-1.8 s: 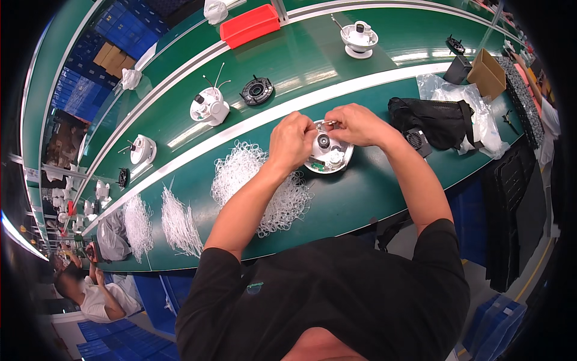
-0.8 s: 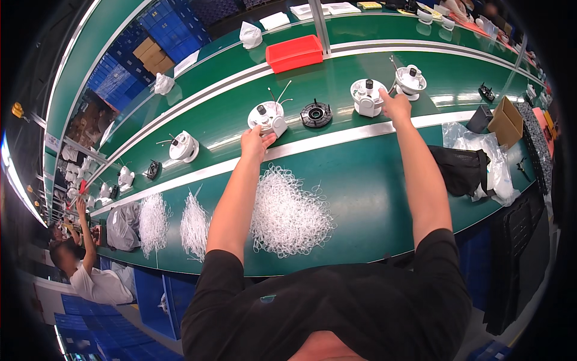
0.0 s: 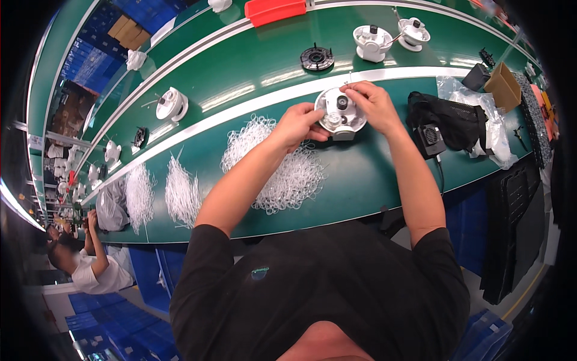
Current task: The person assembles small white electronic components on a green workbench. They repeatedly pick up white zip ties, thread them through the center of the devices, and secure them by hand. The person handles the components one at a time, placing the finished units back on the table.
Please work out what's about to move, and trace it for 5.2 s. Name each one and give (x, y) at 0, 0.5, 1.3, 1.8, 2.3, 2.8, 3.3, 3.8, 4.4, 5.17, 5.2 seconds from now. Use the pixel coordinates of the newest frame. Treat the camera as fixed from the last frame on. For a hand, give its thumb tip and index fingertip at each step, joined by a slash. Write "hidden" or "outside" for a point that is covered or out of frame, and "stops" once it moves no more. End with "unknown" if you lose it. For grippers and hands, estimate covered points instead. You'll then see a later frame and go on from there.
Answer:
white round device housing: (341, 113) (341, 113) (342, 113) (342, 114) (342, 115) (340, 115) (338, 116) (335, 118) (332, 116) (314, 54) (314, 54)
white round device housing: (172, 105) (172, 105) (172, 105) (172, 105) (172, 105) (172, 105) (172, 105) (172, 105) (172, 105) (257, 61) (257, 60)
small white tie loop: hidden hidden (301, 133) (310, 87) (335, 90) (336, 93) (336, 93) (333, 96) hidden hidden hidden
left hand: (320, 108)/(324, 112) (303, 140)/(299, 132) (300, 131)/(301, 127) (306, 86)/(307, 82) (333, 90)/(331, 89) (333, 97)/(330, 97) (326, 103)/(329, 98) (326, 101)/(326, 98) (320, 98)/(313, 94) (266, 59)/(272, 69) (264, 61)/(270, 69)
right hand: (349, 91)/(344, 88) (353, 91)/(346, 87) (352, 94)/(345, 91) (346, 93)/(343, 91) (343, 93)/(341, 93) (344, 88)/(342, 87) (350, 90)/(349, 94) (347, 105)/(347, 101) (370, 81)/(367, 74) (363, 97)/(365, 92) (363, 96)/(364, 92)

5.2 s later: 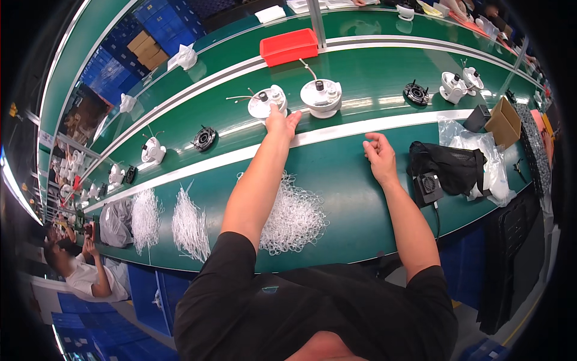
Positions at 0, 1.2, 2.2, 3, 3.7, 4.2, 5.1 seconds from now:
white round device housing: (268, 104) (361, 191) (348, 185) (369, 181) (364, 177) (366, 177) (373, 175)
small white tie loop: hidden hidden (318, 192) (333, 141) (336, 144) (340, 147) (339, 154)
left hand: (274, 102)/(279, 109) (325, 175)/(328, 183) (316, 190)/(313, 186) (329, 140)/(327, 134) (334, 146)/(331, 147) (337, 152)/(335, 149) (333, 155)/(331, 153)
right hand: (365, 143)/(367, 138) (349, 146)/(342, 150) (359, 147)/(354, 143) (342, 146)/(340, 145) (342, 149)/(342, 142) (346, 145)/(343, 141) (352, 160)/(351, 154)

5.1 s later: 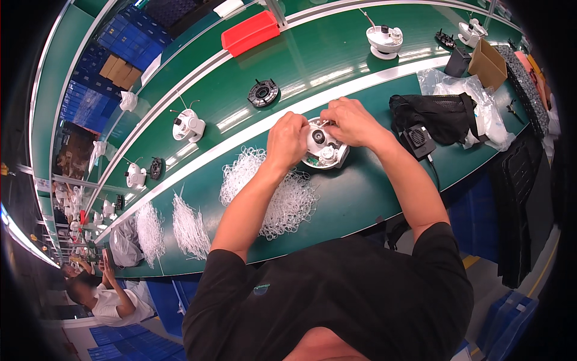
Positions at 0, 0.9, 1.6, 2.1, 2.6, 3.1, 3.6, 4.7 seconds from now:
white round device housing: (325, 144) (315, 58) (326, 61) stops
white round device housing: (188, 126) (188, 126) (188, 126) (188, 126) (188, 126) (225, 94) (306, 125) (309, 140)
small white tie loop: hidden hidden hidden (312, 171) (247, 123) (230, 109) (291, 126) (283, 115)
left hand: (308, 129)/(305, 127) (308, 65)/(311, 70) (302, 173)/(300, 163) (309, 174)/(304, 167) (242, 117)/(243, 117) (228, 103)/(228, 106) (291, 125)/(292, 126) (284, 118)/(284, 116)
right hand: (328, 129)/(327, 123) (350, 100)/(353, 99) (347, 104)/(348, 102) (346, 106)/(346, 105) (345, 109)/(347, 108) (341, 107)/(341, 104) (321, 96)/(320, 93) (319, 103)/(320, 101)

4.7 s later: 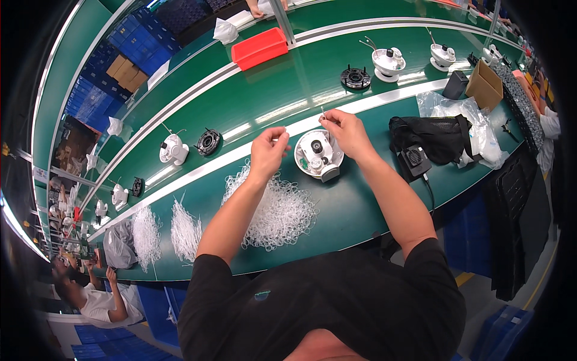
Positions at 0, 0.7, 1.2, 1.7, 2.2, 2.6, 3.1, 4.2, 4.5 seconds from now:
white round device housing: (319, 154) (319, 154) (317, 156) (316, 155) (316, 158) (321, 148) (300, 81) (352, 67) (352, 67)
small white tie loop: (288, 132) (315, 125) (318, 130) (315, 132) (314, 135) hidden hidden hidden hidden
small white tie loop: hidden hidden hidden hidden hidden hidden hidden (287, 163) (262, 138)
left hand: (289, 135)/(288, 133) (313, 128)/(314, 125) (316, 135)/(314, 134) (311, 138)/(312, 136) (308, 135)/(304, 134) (303, 139)/(304, 145) (285, 86)/(290, 91) (288, 166)/(283, 165) (258, 139)/(257, 139)
right hand: (323, 122)/(324, 121) (321, 127)/(320, 123) (322, 125)/(323, 123) (324, 133)/(325, 130) (329, 141)/(328, 136) (351, 118)/(349, 118) (344, 124)/(345, 122) (342, 125)/(342, 126) (343, 127)/(343, 127)

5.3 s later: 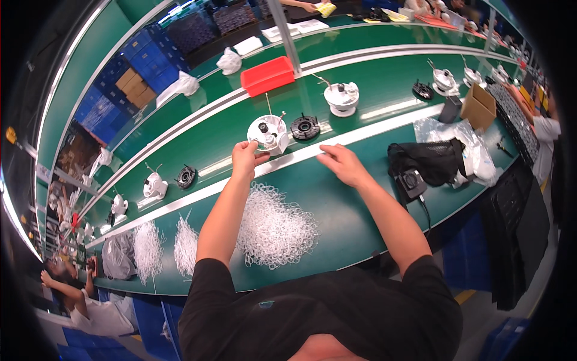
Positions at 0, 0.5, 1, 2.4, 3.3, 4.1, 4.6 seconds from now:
white round device housing: (268, 134) (332, 180) (333, 179) (321, 175) (315, 178) (266, 117) (260, 129)
small white tie loop: (255, 144) (303, 177) (303, 150) (320, 158) hidden hidden hidden
left hand: (256, 142)/(257, 143) (304, 177)/(300, 175) (300, 152)/(299, 148) (314, 167)/(315, 165) (301, 164)/(296, 161) (258, 121)/(262, 124) (276, 207)/(274, 198)
right hand: (321, 155)/(322, 148) (325, 151)/(325, 152) (321, 154)/(319, 151) (332, 144)/(327, 147) (331, 152)/(332, 149) (333, 155)/(334, 153) (329, 154)/(330, 154)

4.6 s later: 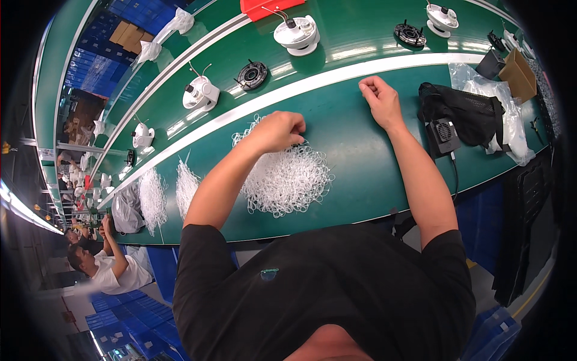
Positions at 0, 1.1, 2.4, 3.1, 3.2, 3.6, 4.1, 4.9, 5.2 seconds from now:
white round device housing: (200, 94) (200, 94) (235, 75) (328, 123) (337, 126) (335, 125) (333, 126) (330, 121) (329, 122)
small white tie loop: (304, 141) (312, 114) (229, 86) (307, 119) (315, 120) (305, 82) (327, 91) stops
left hand: (300, 139)/(298, 130) (305, 115)/(308, 117) (227, 80)/(232, 83) (310, 120)/(313, 117) (314, 118)/(315, 115) (301, 85)/(303, 81) (323, 94)/(323, 92) (320, 103)/(319, 102) (320, 103)/(316, 102)
right hand: (362, 85)/(362, 86) (317, 114)/(317, 109) (326, 114)/(326, 106) (336, 84)/(335, 80) (335, 85)/(334, 81) (329, 90)/(328, 88) (332, 92)/(327, 87) (344, 80)/(338, 87) (335, 105)/(339, 100)

